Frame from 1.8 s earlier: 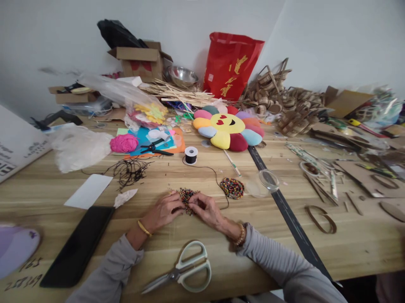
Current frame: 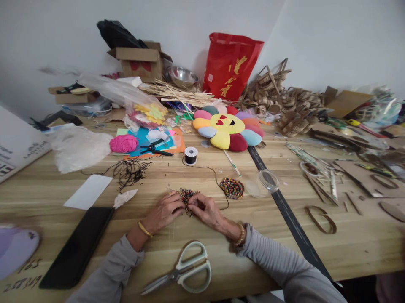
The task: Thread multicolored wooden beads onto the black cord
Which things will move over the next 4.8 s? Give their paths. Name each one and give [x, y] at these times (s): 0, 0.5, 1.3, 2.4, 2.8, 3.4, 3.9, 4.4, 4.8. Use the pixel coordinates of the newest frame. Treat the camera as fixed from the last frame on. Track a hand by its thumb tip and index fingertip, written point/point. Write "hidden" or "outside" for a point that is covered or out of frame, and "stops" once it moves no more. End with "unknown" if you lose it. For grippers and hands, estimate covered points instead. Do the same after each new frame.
right hand: [188, 206]/[190, 206] [188, 206]/[190, 208] [190, 207]/[190, 209] [189, 209]/[189, 211] [189, 210]/[189, 212] [189, 207]/[189, 210] [189, 208]/[189, 211] [186, 212]/[187, 211] [187, 219]/[189, 217]

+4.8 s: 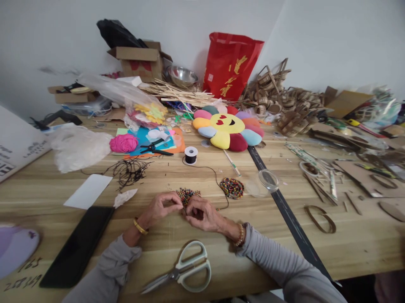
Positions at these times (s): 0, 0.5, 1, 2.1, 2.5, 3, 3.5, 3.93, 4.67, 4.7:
right hand: [187, 219]/[189, 217] [187, 211]/[188, 214] [188, 207]/[189, 210] [189, 207]/[190, 210] [190, 207]/[190, 208] [190, 207]/[190, 209] [190, 208]/[190, 210] [189, 209]/[189, 211] stops

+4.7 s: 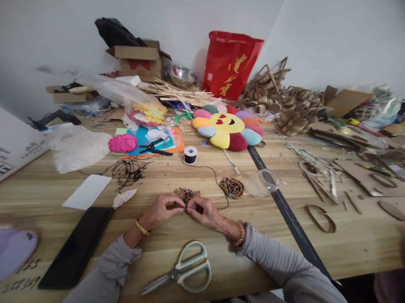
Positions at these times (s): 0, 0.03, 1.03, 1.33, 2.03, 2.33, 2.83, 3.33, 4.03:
black cord strung with multicolored beads: [187, 210] [187, 210] [192, 211] [194, 214] [197, 218] [195, 215] [194, 213] [196, 227] [197, 229]
left hand: [183, 209]/[184, 209] [184, 210]/[184, 210] [184, 210]/[181, 214] [183, 216]/[180, 219] [185, 220]/[183, 221] [187, 214]/[187, 216] [188, 212]/[185, 216] [187, 217]/[185, 221] [187, 218]/[183, 222]
right hand: [188, 211]/[189, 213] [188, 211]/[188, 213] [201, 193]/[199, 194] [209, 211]/[209, 209] [204, 211]/[201, 207] [200, 216]/[199, 212] [198, 215]/[196, 215] [194, 224]/[191, 226] [205, 234]/[202, 226]

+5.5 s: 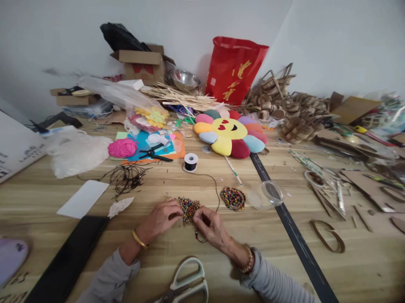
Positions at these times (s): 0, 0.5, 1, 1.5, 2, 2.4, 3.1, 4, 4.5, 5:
left hand: [182, 214]/[183, 218] [185, 214]/[186, 220] [185, 213]/[186, 217] [186, 217]/[187, 218] [187, 218]/[188, 220] [188, 221]/[189, 221] [188, 223]/[186, 226] [176, 208]/[175, 212] [176, 213]/[178, 219] [181, 216]/[182, 218]
right hand: [194, 218]/[196, 223] [192, 218]/[195, 223] [192, 218]/[195, 222] [192, 220]/[195, 224] [191, 221]/[194, 224] [189, 222]/[191, 224] [189, 234]/[192, 233] [189, 226]/[189, 228] [189, 227]/[189, 230] [191, 223]/[191, 227]

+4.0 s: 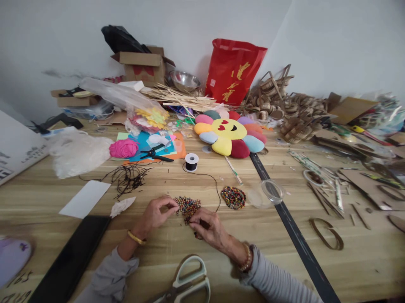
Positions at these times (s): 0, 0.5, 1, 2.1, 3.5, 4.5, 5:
left hand: [178, 207]/[177, 211] [178, 212]/[179, 218] [182, 215]/[183, 216] [184, 218]/[185, 218] stops

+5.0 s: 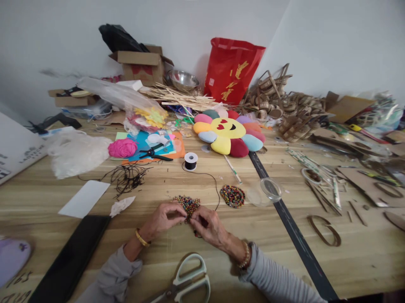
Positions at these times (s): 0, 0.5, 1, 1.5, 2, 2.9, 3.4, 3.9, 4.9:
black cord strung with multicolored beads: [196, 233] [193, 229] [193, 229] [199, 227] [199, 224] [201, 221] [206, 228] [206, 224] [196, 218]
left hand: [185, 218]/[186, 219] [189, 221]/[187, 224] [191, 222]/[187, 225] [184, 213]/[183, 216] [185, 226]/[186, 230] [195, 218]/[196, 223] [202, 222]/[203, 227] [184, 217]/[184, 221] [190, 218]/[188, 221]
right hand: [192, 220]/[193, 224] [190, 227]/[190, 224] [189, 229]/[191, 228] [199, 211]/[200, 214] [206, 259]/[208, 258] [215, 247]/[215, 246] [222, 239]/[218, 237] [212, 249]/[209, 245] [194, 218]/[194, 222]

